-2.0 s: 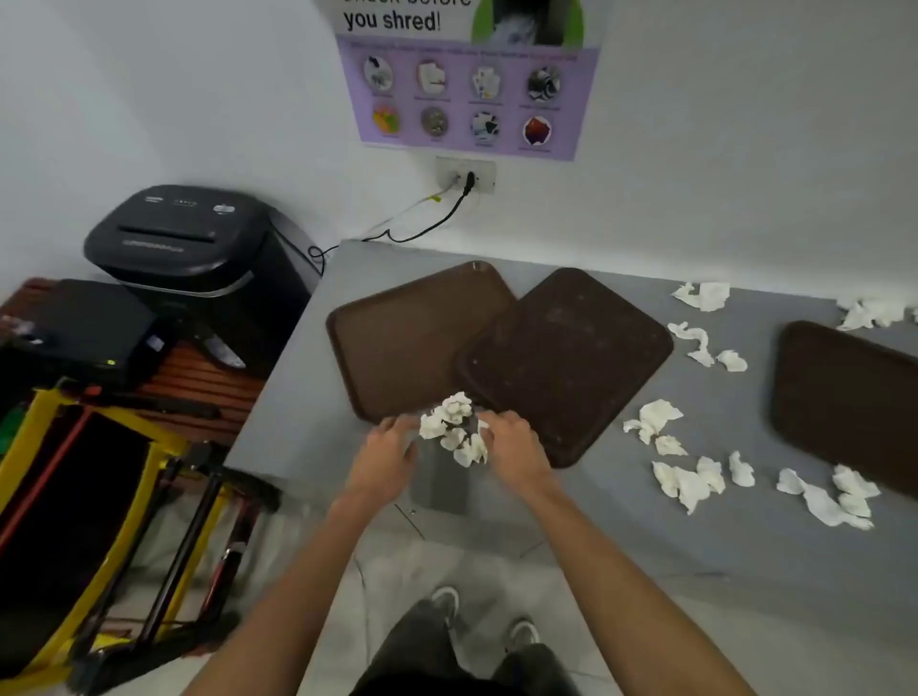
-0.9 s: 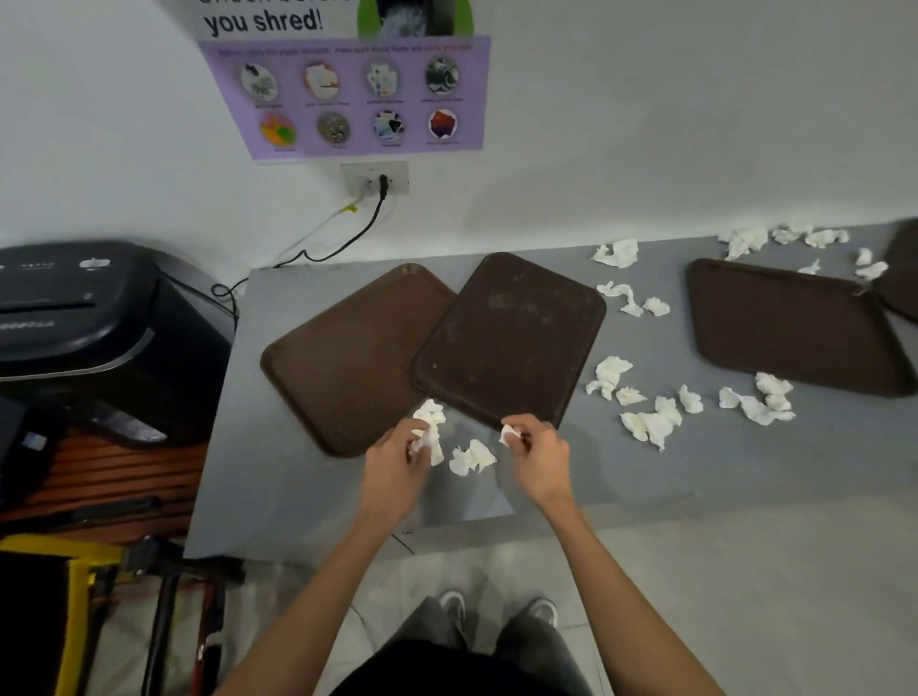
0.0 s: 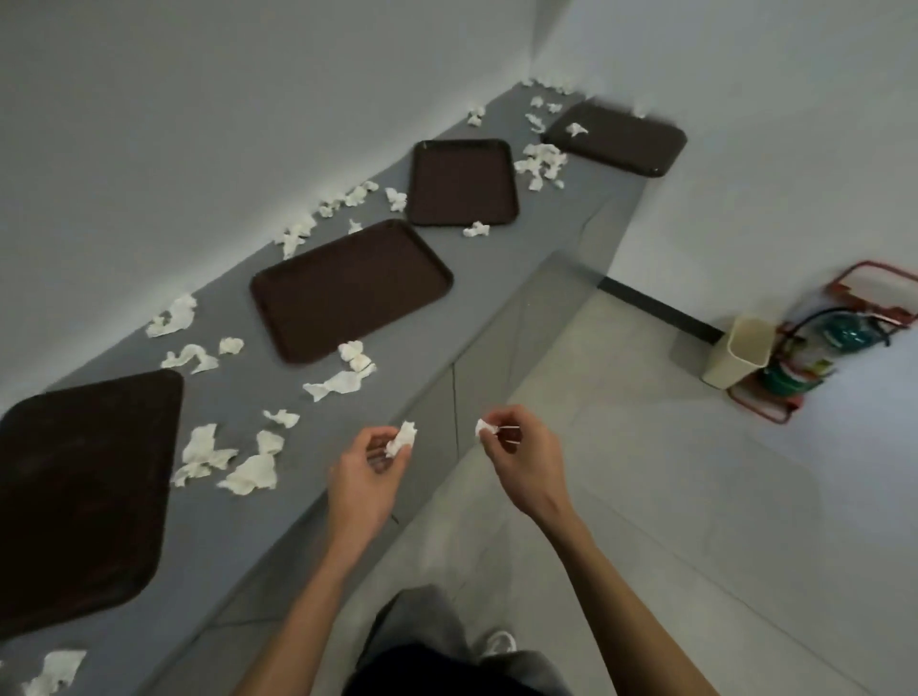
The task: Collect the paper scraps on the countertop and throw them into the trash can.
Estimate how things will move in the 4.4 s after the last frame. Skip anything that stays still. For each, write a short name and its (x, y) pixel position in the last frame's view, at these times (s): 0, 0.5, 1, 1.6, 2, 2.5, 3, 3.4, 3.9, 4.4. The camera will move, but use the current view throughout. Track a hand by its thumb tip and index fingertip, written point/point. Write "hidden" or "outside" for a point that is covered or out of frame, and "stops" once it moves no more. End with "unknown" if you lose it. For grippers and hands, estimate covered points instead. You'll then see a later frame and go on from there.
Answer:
crumpled white paper scrap: (402, 438) (619, 321) (755, 250) (814, 264) (775, 315) hidden hidden hidden hidden hidden
small white paper scrap: (485, 428) (700, 341) (831, 279) (845, 294) (781, 337) hidden hidden hidden hidden hidden
left hand: (408, 448)/(400, 440) (621, 331)/(617, 322) (752, 259)/(755, 250) (812, 269)/(812, 265) (773, 318)/(772, 316) (756, 331)/(757, 327) (766, 252)/(761, 247) (757, 198)/(749, 193) (634, 195)/(630, 189) (541, 208)/(538, 203)
right hand: (484, 428)/(486, 425) (698, 344)/(703, 339) (829, 281)/(835, 276) (849, 294)/(851, 293) (783, 340)/(783, 336) (765, 348)/(764, 345) (810, 264)/(808, 261) (813, 196)/(806, 193) (678, 184)/(671, 180) (581, 176)/(566, 166)

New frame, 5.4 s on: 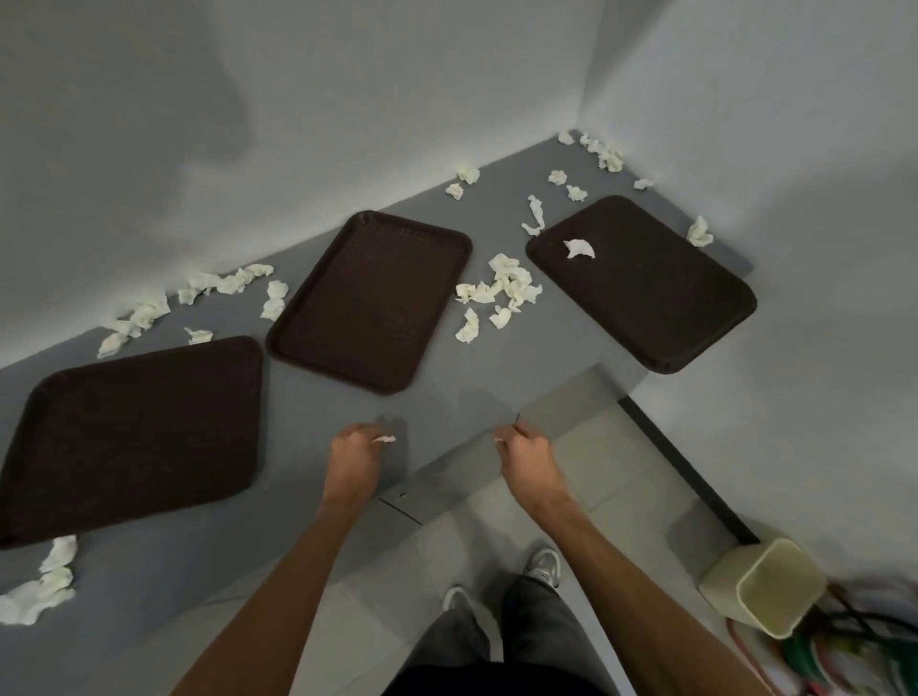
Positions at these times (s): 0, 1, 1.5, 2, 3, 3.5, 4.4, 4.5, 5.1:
crumpled white paper scrap: (384, 439) (862, 610) (809, 610) (783, 607) hidden hidden hidden hidden hidden
tiny white paper scrap: (501, 439) outside (842, 642) hidden hidden hidden hidden hidden hidden
curved white paper scrap: (468, 326) (468, 326) (468, 326) (468, 326) (468, 326) (468, 326) (475, 328) (475, 333) (475, 367)
small white paper scrap: (499, 317) (499, 317) (499, 317) (499, 317) (499, 317) (499, 317) (498, 317) (502, 323) (528, 361)
left hand: (377, 449)/(387, 441) (886, 628)/(892, 616) (823, 618)/(827, 612) (780, 608)/(789, 605) (856, 535)/(845, 508) (663, 445)/(661, 427) (480, 332)/(484, 297) (480, 341)/(489, 307) (481, 363)/(483, 362)
right hand: (507, 449)/(500, 439) outside (846, 637)/(850, 633) (800, 604)/(800, 595) outside (800, 460)/(793, 439) (516, 317)/(500, 297) (512, 320)/(496, 305) (535, 357)/(528, 349)

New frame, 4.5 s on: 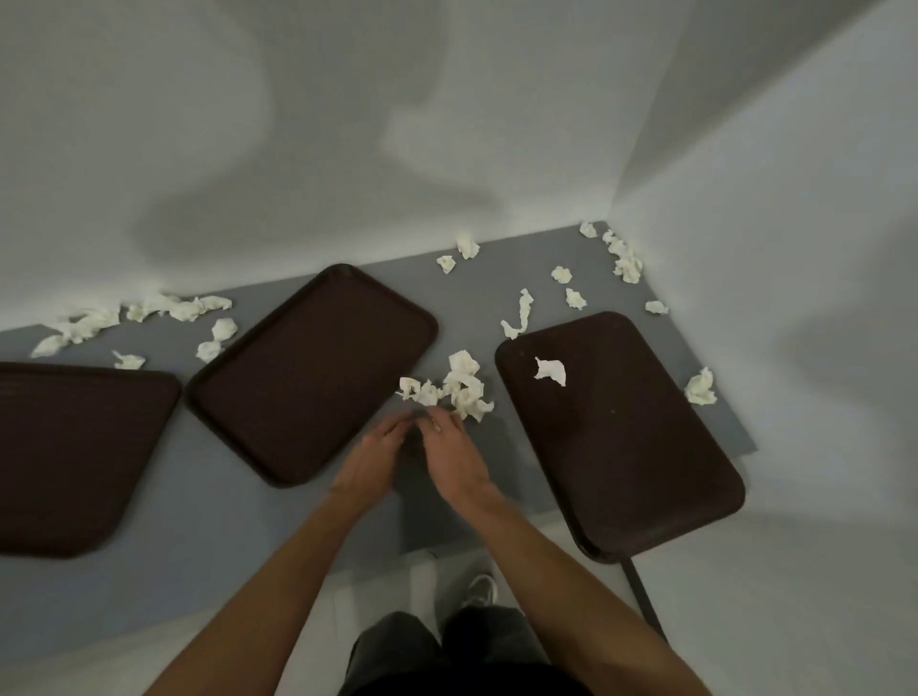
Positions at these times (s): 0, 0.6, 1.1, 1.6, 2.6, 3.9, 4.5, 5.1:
curved white paper scrap: (401, 436) (391, 474) (474, 572) outside outside hidden hidden hidden
small white paper scrap: (434, 433) (452, 483) (578, 671) outside outside hidden hidden hidden
left hand: (391, 456)/(414, 419) (383, 483)/(388, 480) (481, 586)/(482, 580) outside outside outside (418, 506)/(424, 489) (416, 426)/(428, 407)
right hand: (431, 443)/(423, 417) (446, 493)/(445, 478) (576, 680)/(574, 666) outside outside outside (517, 589)/(520, 565) (468, 477)/(464, 469)

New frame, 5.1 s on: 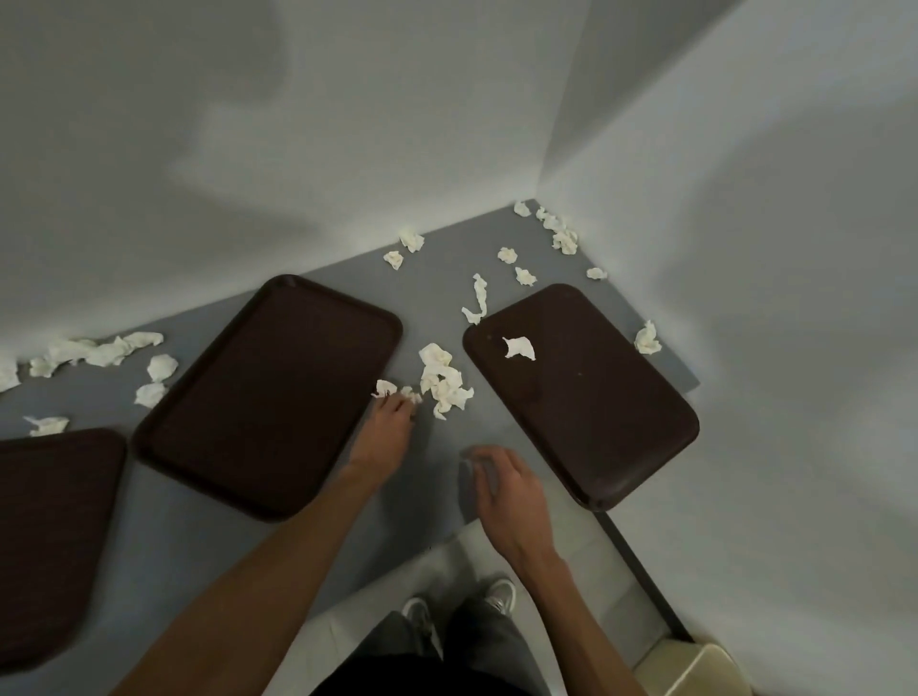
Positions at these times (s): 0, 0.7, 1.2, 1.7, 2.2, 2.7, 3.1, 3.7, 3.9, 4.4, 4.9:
crumpled white paper scrap: (409, 395) (377, 453) (379, 460) (381, 467) (384, 475) (608, 568) outside outside outside hidden hidden
small white paper scrap: (384, 387) (384, 387) (384, 387) (378, 395) (505, 491) (672, 618) outside outside outside hidden hidden
left hand: (403, 426)/(410, 406) (371, 460)/(369, 441) (368, 428)/(386, 424) (324, 435)/(345, 446) (380, 478)/(405, 475) (608, 584)/(624, 590) outside outside outside (711, 688)/(712, 663) outside/(733, 662)
right hand: (479, 462)/(470, 456) (392, 458)/(387, 461) (378, 436)/(373, 437) (389, 406)/(379, 391) (432, 472)/(424, 464) (687, 625)/(690, 622) outside outside outside outside outside

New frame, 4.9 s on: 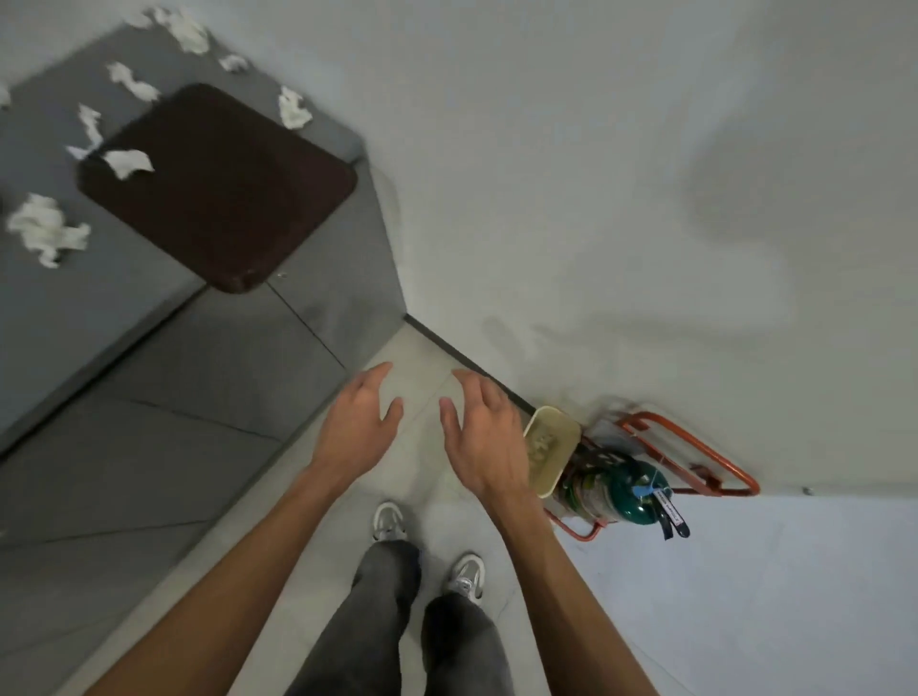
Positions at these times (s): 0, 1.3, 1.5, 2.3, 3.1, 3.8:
flat white paper scrap: (128, 162) (128, 162) (122, 162) hidden (156, 174) (246, 228)
crumpled white paper scrap: (294, 108) (294, 108) (294, 108) (294, 108) (292, 117) (302, 225)
left hand: (398, 399)/(386, 367) (4, 197)/(8, 183) (7, 164)/(10, 150) (66, 77)/(105, 81) (104, 130)/(134, 129) (214, 209)/(210, 200)
right hand: (448, 398)/(457, 374) (90, 180)/(87, 155) (89, 148)/(80, 127) (79, 91)/(59, 85) (299, 120)/(295, 122) (285, 220)/(286, 212)

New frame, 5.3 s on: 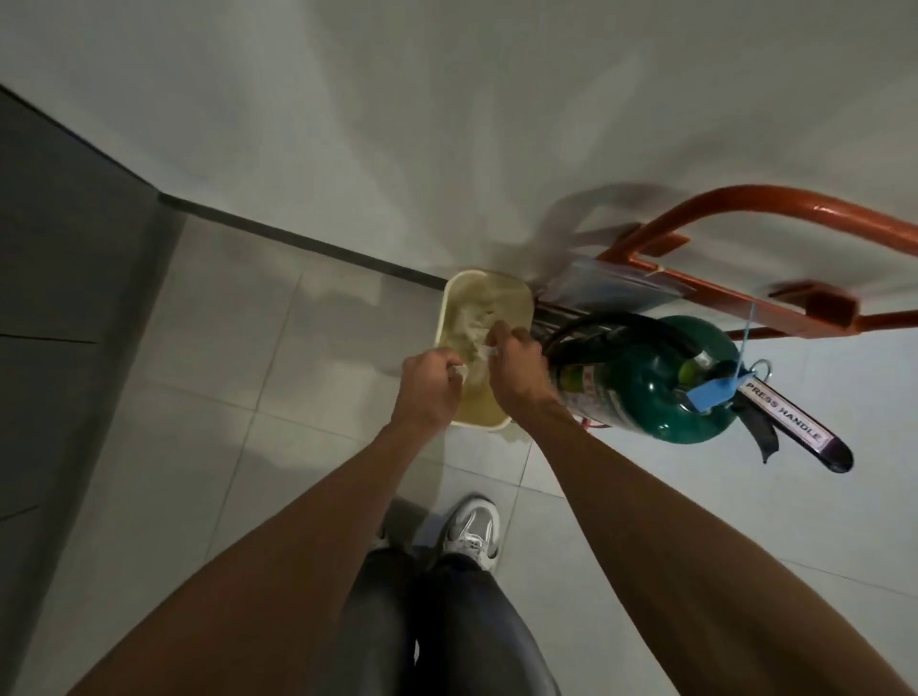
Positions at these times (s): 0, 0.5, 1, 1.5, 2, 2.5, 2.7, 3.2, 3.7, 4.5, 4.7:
left hand: (466, 367)/(464, 382) (393, 379)/(384, 340) unknown
right hand: (500, 354)/(493, 337) (457, 355)/(467, 308) unknown

